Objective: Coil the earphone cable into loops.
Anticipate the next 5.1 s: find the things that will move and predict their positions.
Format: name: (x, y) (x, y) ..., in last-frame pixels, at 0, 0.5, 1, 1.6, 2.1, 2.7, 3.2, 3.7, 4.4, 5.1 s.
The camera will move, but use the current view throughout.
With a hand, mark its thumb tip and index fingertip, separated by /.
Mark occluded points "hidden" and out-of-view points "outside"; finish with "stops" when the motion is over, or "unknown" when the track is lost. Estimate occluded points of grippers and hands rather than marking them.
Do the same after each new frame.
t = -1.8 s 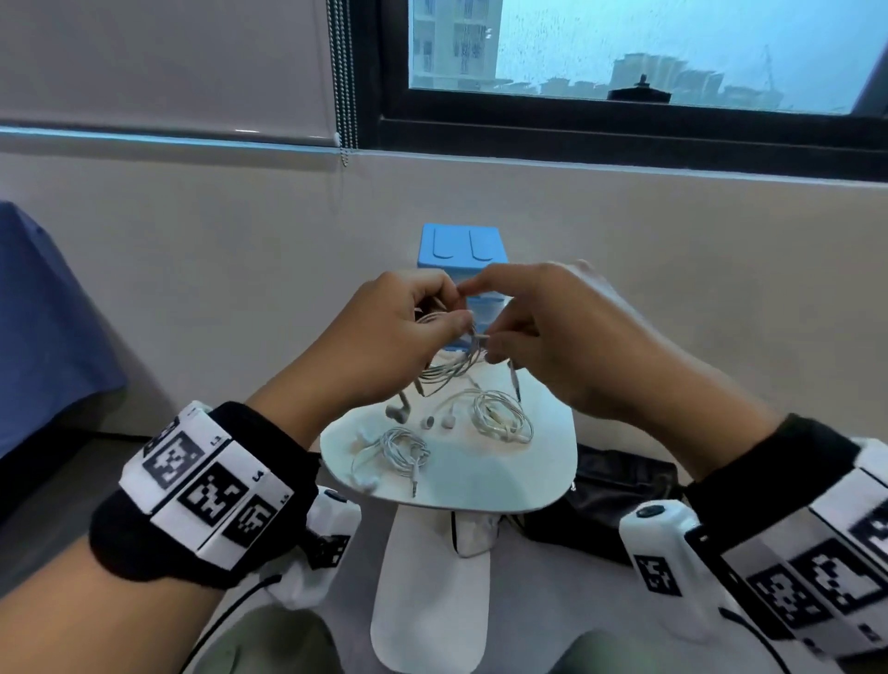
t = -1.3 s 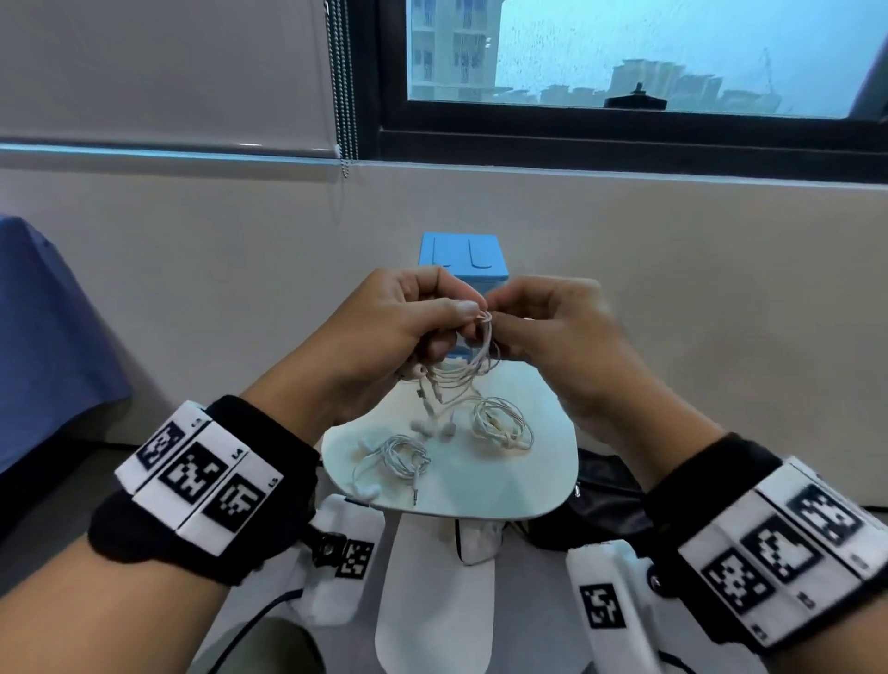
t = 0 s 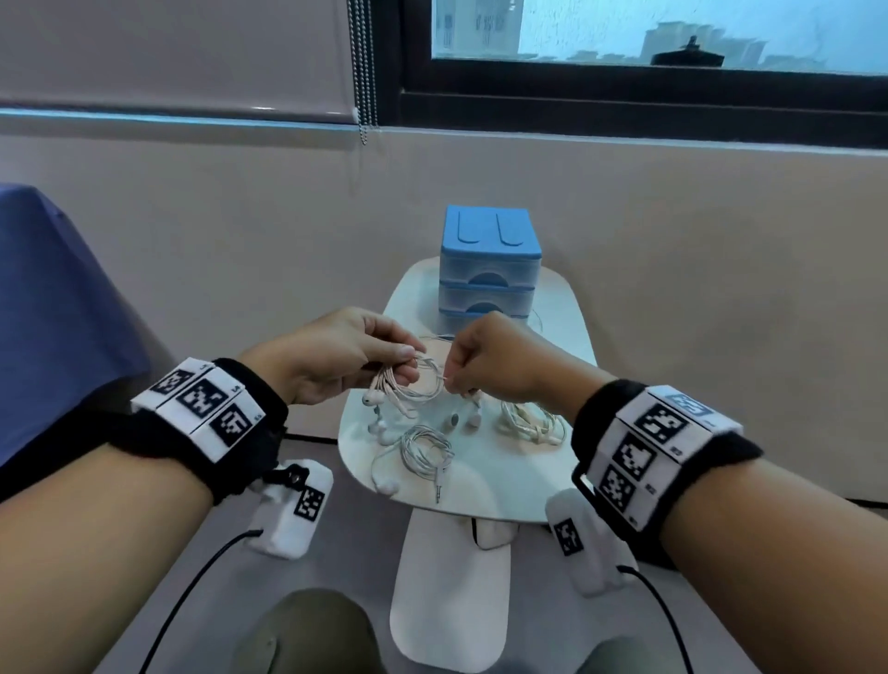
white earphones: (411, 379) (395, 402) stops
white earphones: hidden (470, 340) (461, 355) (492, 349) (630, 182) (739, 49) outside outside (518, 305) (453, 273)
left hand: (406, 354)/(417, 356) (398, 381)/(407, 376) (424, 360)/(431, 354) (443, 355)/(430, 355) (524, 160)/(521, 175) outside (711, 139)/(675, 129) (573, 202)/(566, 270) (491, 262)/(549, 281) (359, 203)/(397, 172)
right hand: (453, 385)/(453, 383) (419, 400)/(433, 396) (502, 355)/(493, 347) (542, 339)/(545, 341) (777, 201)/(768, 228) outside unknown

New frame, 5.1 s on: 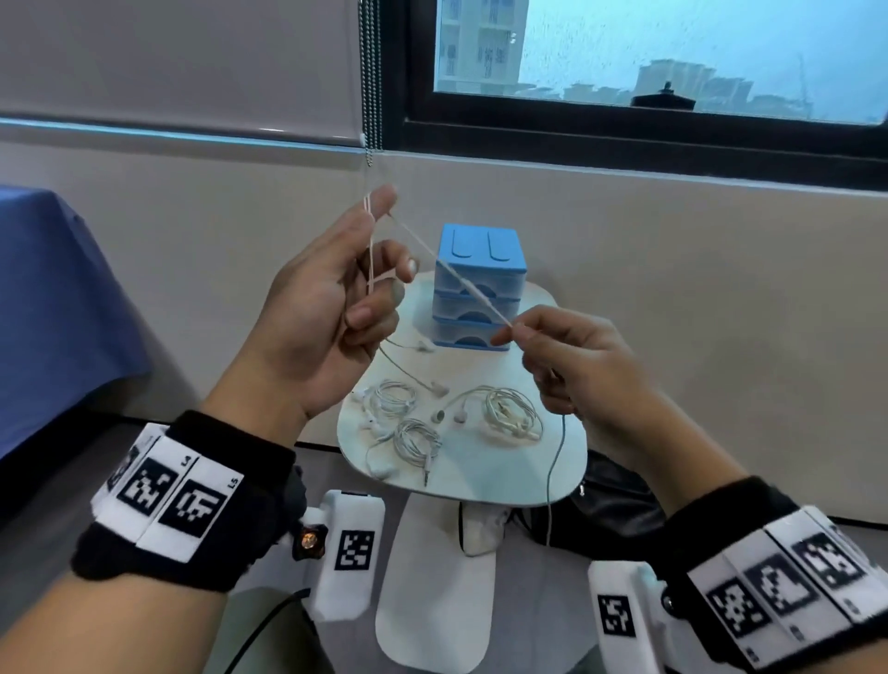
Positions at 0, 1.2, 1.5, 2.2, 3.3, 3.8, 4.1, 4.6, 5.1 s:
white earphones: (444, 278) (441, 288) (456, 297) (485, 293) (451, 214) (499, 296) (456, 277) (427, 344) (449, 420)
left hand: (369, 218)/(400, 194) (432, 208)/(474, 198) (451, 260)/(483, 314) (474, 254)/(524, 315) (455, 167)/(490, 149) (499, 262)/(536, 323) (452, 235)/(505, 248) (446, 314)/(433, 343) (460, 378)/(455, 396)
right hand: (515, 336)/(501, 351) (472, 305)/(475, 348) (489, 256)/(497, 295) (538, 244)/(542, 282) (497, 331)/(504, 366) (519, 235)/(529, 244) (491, 266)/(488, 314) (455, 336)/(457, 380) (489, 410)/(478, 423)

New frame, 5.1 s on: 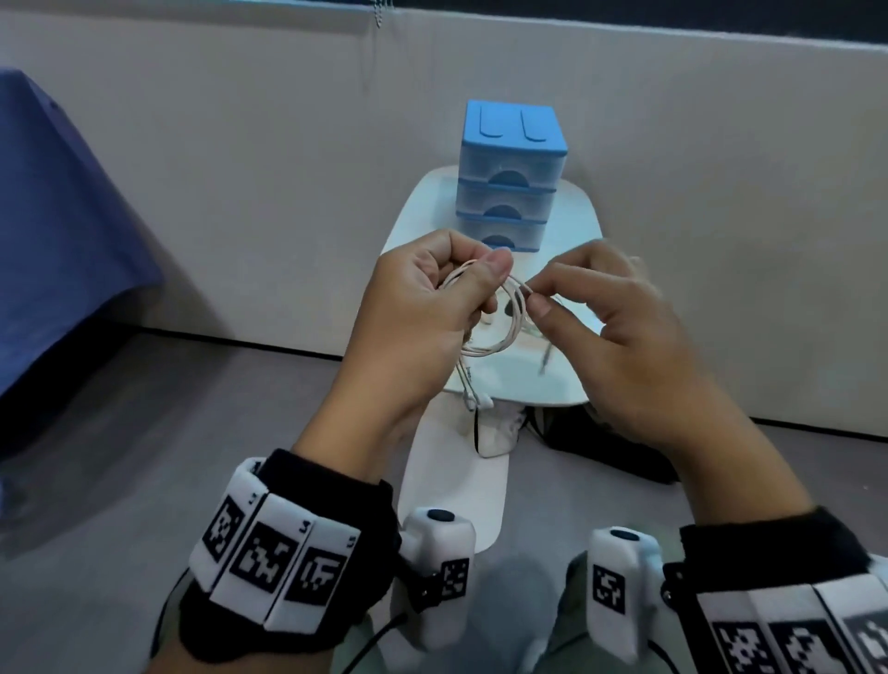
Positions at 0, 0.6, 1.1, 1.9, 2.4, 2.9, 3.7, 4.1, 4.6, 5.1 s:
white earphones: (486, 308) (465, 277) (485, 261) (515, 262) (493, 269) (485, 274) (494, 268) (538, 272) (548, 284) (541, 215)
left hand: (499, 260)/(494, 280) (483, 225)/(477, 256) (497, 220)/(483, 251) (514, 202)/(507, 253) (508, 228)/(495, 267) (516, 257)/(505, 272) (500, 223)/(487, 260) (537, 228)/(530, 263) (545, 231)/(545, 260) (544, 175)/(541, 202)
right hand: (531, 298)/(517, 313) (519, 278)/(502, 195) (490, 294)/(526, 138) (508, 267)/(503, 266) (512, 285)/(501, 223) (539, 298)/(518, 253) (529, 286)/(532, 238) (543, 302)/(560, 250) (553, 295)/(558, 264) (545, 232)/(557, 203)

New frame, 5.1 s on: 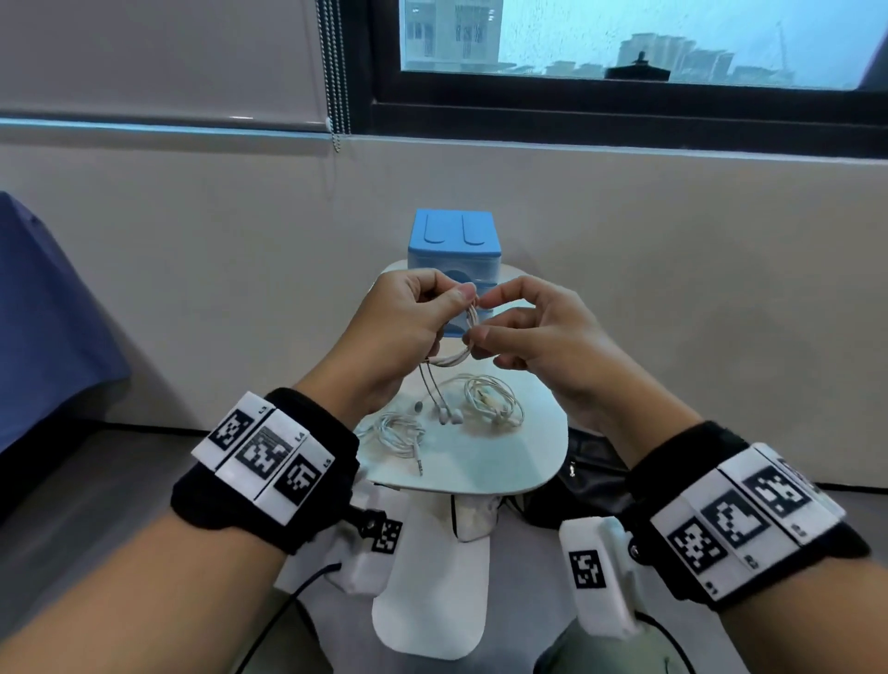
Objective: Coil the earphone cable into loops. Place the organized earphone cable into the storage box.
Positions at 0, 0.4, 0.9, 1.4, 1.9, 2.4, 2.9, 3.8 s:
white earphones: (452, 333) (454, 310) (443, 321) (440, 365) stops
translucent plastic drawer: (455, 267) (455, 267) (455, 267) (455, 267) (447, 264) (455, 267) (452, 285) (454, 306)
left hand: (467, 288)/(466, 310) (461, 277)/(468, 285) (430, 323)/(433, 312) (428, 359)/(419, 355) (453, 274)/(454, 287) (452, 257)/(457, 272) (449, 267)/(455, 296) (405, 271)/(428, 241)
right hand: (472, 336)/(481, 309) (469, 310)/(484, 280) (462, 324)/(472, 298) (462, 356)/(464, 347) (477, 243)/(470, 224) (482, 249)/(472, 247) (489, 248)/(499, 268) (490, 397)/(494, 386)

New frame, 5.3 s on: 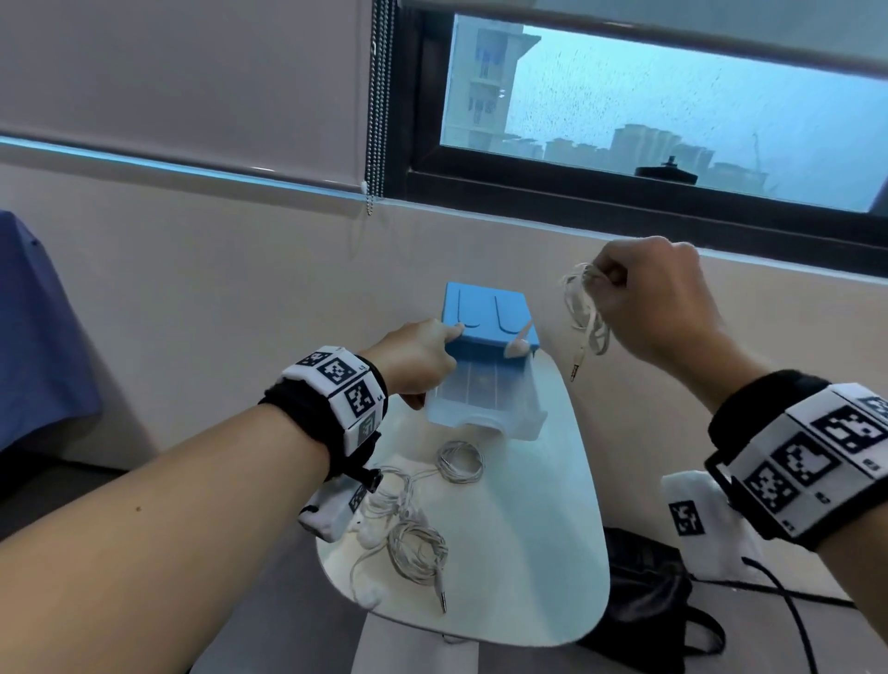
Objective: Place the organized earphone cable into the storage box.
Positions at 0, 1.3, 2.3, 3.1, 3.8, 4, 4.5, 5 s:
white earphones: (459, 461) (459, 461) (459, 461) (459, 461) (448, 471) (468, 410) (482, 327) (468, 398)
off-white coiled earphones: (586, 308) (494, 367) hidden hidden hidden hidden hidden hidden
translucent plastic drawer: (486, 399) (483, 386) (484, 356) stops
translucent plastic drawer: hidden hidden (502, 377) (482, 408) stops
left hand: (437, 354)/(460, 318) (454, 337)/(460, 343) (470, 367)/(471, 360) (444, 368)/(462, 319) (436, 371)/(460, 319) (437, 372)/(463, 312) (442, 385)/(468, 322) (435, 387)/(469, 313)
right hand: (593, 274)/(590, 289) (506, 407)/(506, 318) (503, 351)/(508, 343) (519, 384)/(507, 378) (471, 442)/(472, 442) (493, 391)/(498, 406) (513, 322)/(514, 334) (495, 381)/(504, 374)

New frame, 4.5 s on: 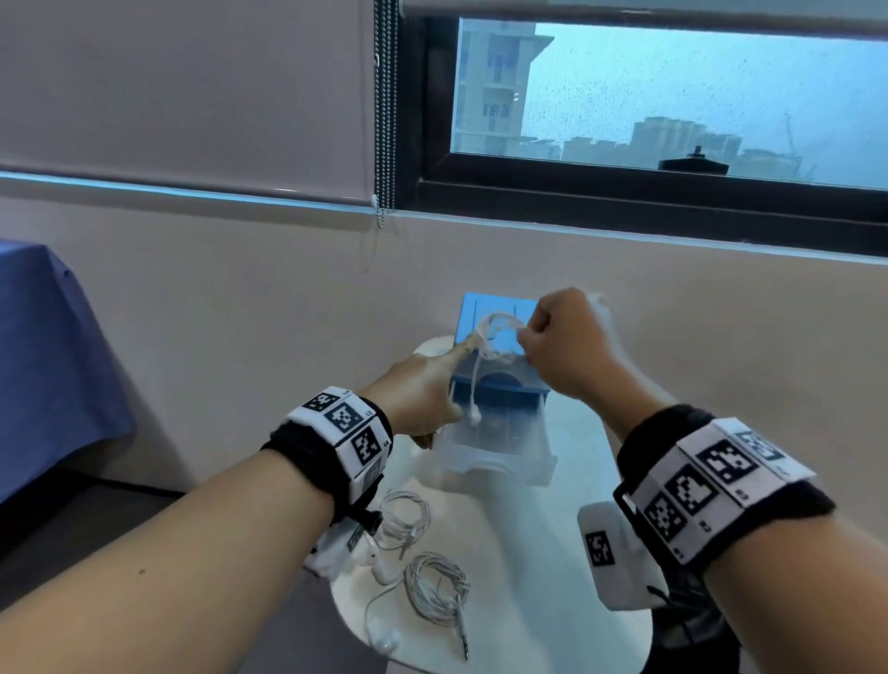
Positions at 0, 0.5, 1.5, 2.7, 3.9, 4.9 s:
white earphones: (498, 341) (487, 415) hidden hidden hidden hidden
translucent plastic drawer: (494, 442) (494, 442) (499, 406) stops
translucent plastic drawer: (499, 430) (499, 430) (499, 430) (489, 436) (494, 470) (494, 470)
left hand: (458, 404)/(484, 336) (451, 406)/(484, 326) (482, 342)/(489, 336) (483, 391)/(510, 397) (463, 478)/(462, 483) (436, 444)/(482, 343)
right hand: (531, 335)/(533, 347) (515, 398)/(524, 389) (519, 404)/(533, 331) (508, 412)/(538, 364) (532, 392)/(545, 361) (461, 554)/(468, 553)

